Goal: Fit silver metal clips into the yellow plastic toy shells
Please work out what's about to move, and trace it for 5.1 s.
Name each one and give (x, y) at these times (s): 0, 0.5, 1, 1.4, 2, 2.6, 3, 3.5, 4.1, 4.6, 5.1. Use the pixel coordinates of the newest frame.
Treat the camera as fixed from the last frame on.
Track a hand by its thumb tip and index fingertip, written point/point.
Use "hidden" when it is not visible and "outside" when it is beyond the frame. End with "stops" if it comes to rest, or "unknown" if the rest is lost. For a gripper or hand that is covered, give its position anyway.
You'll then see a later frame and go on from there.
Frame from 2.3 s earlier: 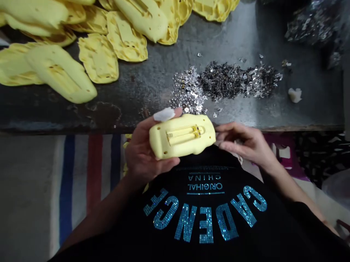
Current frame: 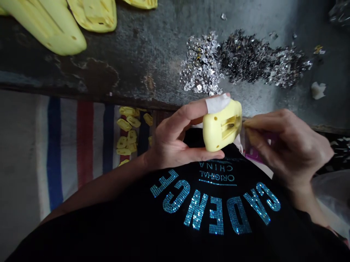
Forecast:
yellow plastic toy shell: (223, 126) (246, 123) (260, 131) (262, 146) (236, 129) (205, 129) (200, 100) (208, 107) (223, 119) (226, 118) (228, 116)
small silver metal clip: hidden hidden hidden hidden hidden hidden (231, 115) (231, 118) (241, 111) (239, 113) hidden
left hand: (220, 169)/(221, 104) (227, 162)/(260, 113) (240, 166)/(262, 134) (237, 186)/(281, 135) (215, 170)/(229, 118) (183, 134)/(186, 119) (179, 110)/(174, 95) (192, 114)/(189, 102) (220, 129)/(211, 111) (227, 141)/(216, 115) (228, 136)/(216, 112)
right hand: (247, 132)/(243, 126) (247, 126)/(259, 92) (252, 133)/(275, 99) (255, 155)/(292, 110) (240, 134)/(256, 93) (232, 114)/(227, 111) (232, 120)/(230, 116) (234, 120)/(235, 121) (243, 114)/(240, 109) (238, 117)/(250, 110) (240, 114)/(249, 96)

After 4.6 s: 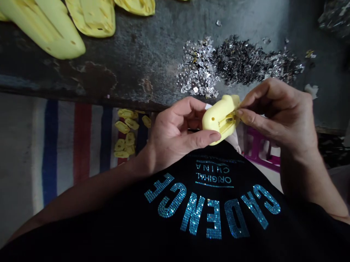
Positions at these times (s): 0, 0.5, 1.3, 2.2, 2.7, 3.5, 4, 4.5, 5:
yellow plastic toy shell: (221, 119) (223, 117) (248, 136) (113, 142) hidden hidden hidden hidden hidden
yellow plastic toy shell: outside outside outside outside outside (179, 77) (214, 119) (217, 118) (218, 118)
small silver metal clip: hidden hidden hidden hidden hidden hidden (268, 86) (267, 94) (261, 95)
left hand: (222, 142)/(211, 116) (223, 136)/(211, 114) (238, 180)/(252, 125) (98, 151)/(92, 149) unknown
right hand: (233, 118)/(244, 111) (235, 115)/(243, 98) (257, 133)/(265, 106) (190, 30)/(186, 14) outside (208, 81)/(206, 40) (271, 91)/(271, 88) (272, 100)/(270, 98) (260, 96)/(260, 98)

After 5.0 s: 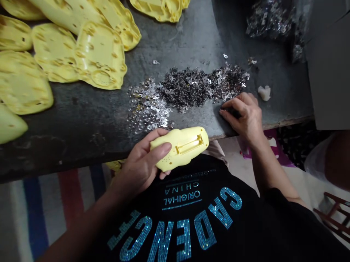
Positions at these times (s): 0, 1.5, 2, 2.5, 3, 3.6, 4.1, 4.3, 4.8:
yellow plastic toy shell: (179, 148) (185, 148) (186, 147) (184, 149) (187, 151) (188, 151) (187, 152) (192, 150) (206, 171)
small silver metal clip: (222, 108) (201, 135) (201, 137) (202, 138) (208, 136) (209, 137) hidden hidden hidden
left hand: (176, 142)/(171, 138) (177, 159)/(170, 147) (174, 154)/(171, 147) (176, 160)/(167, 150) (182, 165)/(171, 153) (186, 167)/(174, 154) (184, 165)/(171, 154) (187, 167)/(176, 155) (192, 226)/(197, 180)
right hand: (221, 110)/(223, 111) (208, 140)/(198, 144) (209, 141)/(197, 138) (207, 140)/(202, 141) (210, 138)/(215, 144) (209, 139)/(216, 142) (211, 138)/(215, 140) (205, 144)/(206, 129) (208, 157)/(208, 132)

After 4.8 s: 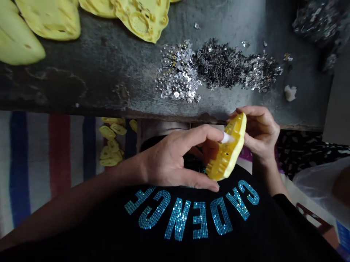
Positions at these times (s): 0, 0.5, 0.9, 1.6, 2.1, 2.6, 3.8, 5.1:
yellow plastic toy shell: (227, 148) (235, 161) (235, 158) (194, 131) (149, 121) (172, 121) (197, 125) (197, 128)
small silver metal clip: hidden hidden hidden hidden (198, 96) (226, 103) (208, 119) hidden
left hand: (210, 191)/(232, 147) (218, 201)/(246, 134) (218, 200)/(246, 143) (188, 147)/(179, 137) (134, 113)/(129, 124) (161, 114)/(154, 123) (196, 120)/(182, 129) (194, 124)/(183, 133)
right hand: (234, 135)/(239, 111) (240, 145)/(247, 124) (238, 143)/(249, 120) (205, 132)/(206, 115) (200, 96)/(199, 96) (230, 104)/(229, 106) (208, 123)/(210, 123) (207, 123)/(210, 125)

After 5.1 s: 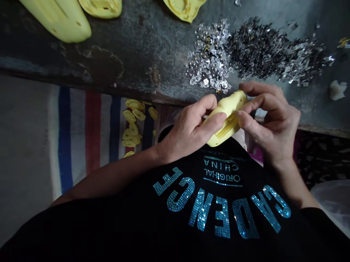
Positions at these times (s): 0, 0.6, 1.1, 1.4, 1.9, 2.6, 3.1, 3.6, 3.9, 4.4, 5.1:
yellow plastic toy shell: (226, 119) (225, 118) (229, 122) (230, 122) (230, 123) (235, 120) (248, 127) (268, 143) (268, 137) (222, 118) (205, 109)
left hand: (223, 114)/(210, 122) (224, 111)/(210, 121) (224, 111)/(210, 121) (227, 114)/(214, 124) (229, 115)/(215, 125) (232, 122)/(219, 128) (248, 149)/(240, 141) (250, 186)/(281, 134) (243, 177)/(281, 142) (216, 154)/(234, 97) (200, 121)/(203, 87)
right hand: (237, 114)/(240, 117) (240, 115)/(243, 115) (242, 127)/(235, 118) (241, 130)/(237, 125) (246, 128)/(241, 117) (242, 124)/(248, 90) (248, 128)/(264, 95) (271, 152)/(311, 113) (270, 144)/(304, 107) (238, 120)/(241, 90) (249, 97)/(243, 98)

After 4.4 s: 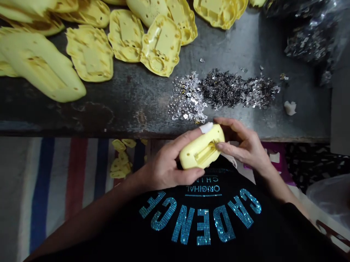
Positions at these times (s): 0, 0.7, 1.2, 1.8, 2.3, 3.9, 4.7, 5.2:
yellow plastic toy shell: (202, 147) (188, 140) (197, 141) (200, 147) (201, 146) (147, 142) hidden hidden
yellow plastic toy shell: (161, 45) (161, 45) (161, 45) (161, 45) (161, 45) (161, 45) (145, 39) (231, 112)
small silver metal clip: hidden (221, 121) (223, 132) (212, 143) (214, 143) hidden hidden hidden
left hand: (201, 180)/(208, 130) (183, 152)/(184, 121) (196, 156)/(193, 120) (209, 164)/(203, 121) (204, 164)/(207, 123) (119, 164)/(129, 157) (118, 108)/(88, 69) (210, 134)/(202, 133)
right hand: (215, 146)/(214, 121) (224, 122)/(220, 123) (224, 135)/(223, 133) (218, 151)/(208, 151) (221, 150)/(210, 149) (184, 120)/(170, 93) (160, 65)/(167, 63) (227, 149)/(216, 131)

